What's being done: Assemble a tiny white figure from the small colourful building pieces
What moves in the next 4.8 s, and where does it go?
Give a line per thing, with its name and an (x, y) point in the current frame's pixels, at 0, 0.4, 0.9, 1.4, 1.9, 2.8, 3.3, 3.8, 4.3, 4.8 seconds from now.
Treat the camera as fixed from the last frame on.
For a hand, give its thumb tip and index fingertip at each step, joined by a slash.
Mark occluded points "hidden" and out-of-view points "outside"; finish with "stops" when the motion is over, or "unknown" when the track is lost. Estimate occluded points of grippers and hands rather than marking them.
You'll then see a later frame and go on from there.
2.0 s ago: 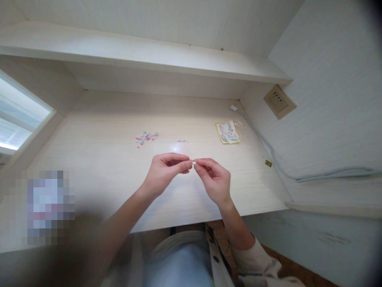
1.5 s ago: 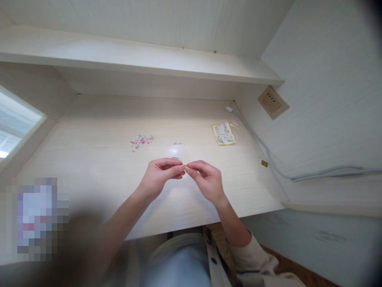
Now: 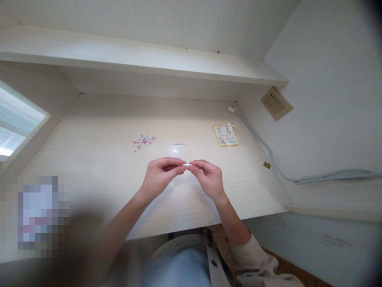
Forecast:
right hand: (190, 167)/(188, 165) (190, 168)/(188, 165) (192, 167)/(189, 165) (193, 165)/(190, 167) (192, 166)/(189, 167) (194, 165)/(191, 167) (194, 167)/(191, 168) (194, 170)/(192, 168) (194, 169)/(191, 171) (195, 169)/(191, 175)

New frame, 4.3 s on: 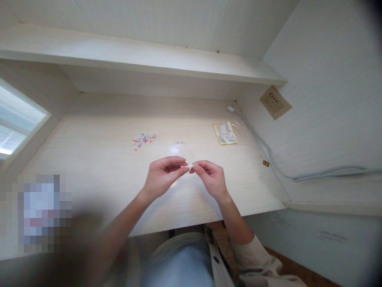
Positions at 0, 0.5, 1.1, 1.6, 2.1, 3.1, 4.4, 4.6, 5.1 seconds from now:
right hand: (195, 167)/(192, 169) (196, 167)/(192, 172) (195, 169)/(191, 175) (197, 168)/(193, 174) (196, 169)/(191, 174) (195, 171)/(191, 176) (192, 175)/(190, 176) stops

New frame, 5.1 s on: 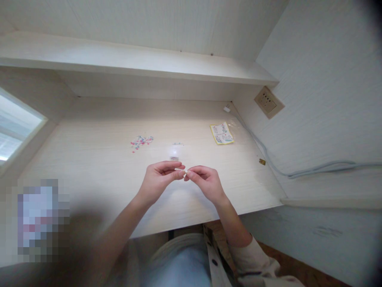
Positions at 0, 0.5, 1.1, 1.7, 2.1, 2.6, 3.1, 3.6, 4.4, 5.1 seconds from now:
thin white building-brick strip: (181, 170) (181, 172) (181, 174) (181, 174) (181, 175) (181, 176) (181, 176) (177, 173) (161, 170) (118, 181)
left hand: (184, 174)/(181, 166) (184, 177)/(180, 167) (185, 178)/(181, 168) (185, 179)/(181, 170) (185, 180)/(181, 170) (185, 180)/(181, 170) (184, 182)/(181, 171) (181, 175)/(179, 166) (165, 173)/(163, 165) (125, 181)/(125, 176)
right hand: (188, 174)/(186, 175) (189, 176)/(186, 176) (188, 178)/(185, 180) (189, 179)/(187, 179) (189, 179)/(187, 179) (189, 179)/(186, 179) (189, 181)/(186, 181) (185, 179)/(183, 178) (177, 180)/(174, 180) (149, 154)/(147, 155)

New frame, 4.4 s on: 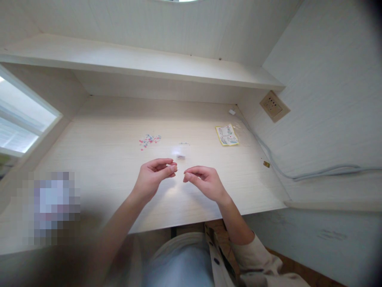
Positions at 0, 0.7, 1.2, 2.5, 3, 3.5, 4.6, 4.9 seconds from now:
thin white building-brick strip: (171, 166) (130, 175) (128, 171) (169, 165) (180, 167) (184, 166) stops
tiny white building piece: hidden hidden hidden (177, 166) (189, 168) stops
left hand: (175, 169)/(173, 162) (137, 175)/(136, 171) (133, 171)/(132, 168) (173, 167)/(168, 158) (184, 170)/(180, 163) (188, 170)/(184, 162) stops
right hand: (186, 176)/(183, 176) (158, 151)/(156, 153) (147, 143)/(150, 147) (179, 171)/(178, 168) (190, 172)/(191, 169) stops

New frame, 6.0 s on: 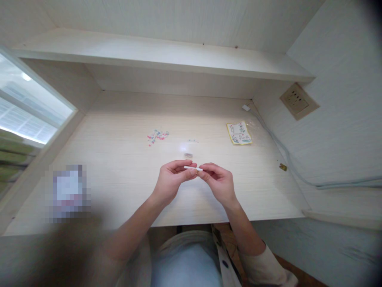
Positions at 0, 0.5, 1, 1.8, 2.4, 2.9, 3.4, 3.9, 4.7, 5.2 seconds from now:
thin white building-brick strip: (193, 168) (192, 166) (192, 146) stops
left hand: (196, 172)/(193, 163) (188, 169)/(186, 166) (188, 149)/(190, 149) (186, 144)/(190, 145) (162, 175)/(165, 170) unknown
right hand: (199, 174)/(199, 169) (198, 170)/(196, 167) (198, 147)/(195, 149) (196, 144)/(195, 145) (201, 149)/(198, 148) (197, 159)/(195, 156) (197, 159)/(193, 156) (198, 158)/(195, 154) (197, 158)/(195, 154) (204, 158)/(202, 154)

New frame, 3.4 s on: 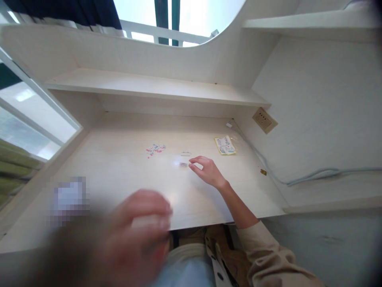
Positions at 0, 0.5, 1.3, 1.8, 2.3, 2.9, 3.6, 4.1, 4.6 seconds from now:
right hand: (191, 165)/(188, 163) (192, 164)/(190, 162) (191, 165)/(189, 161) (197, 164)/(195, 161) (196, 164)/(194, 161) (196, 164)/(194, 161) (196, 165)/(194, 161) (183, 164)/(181, 160) (183, 163)/(182, 160)

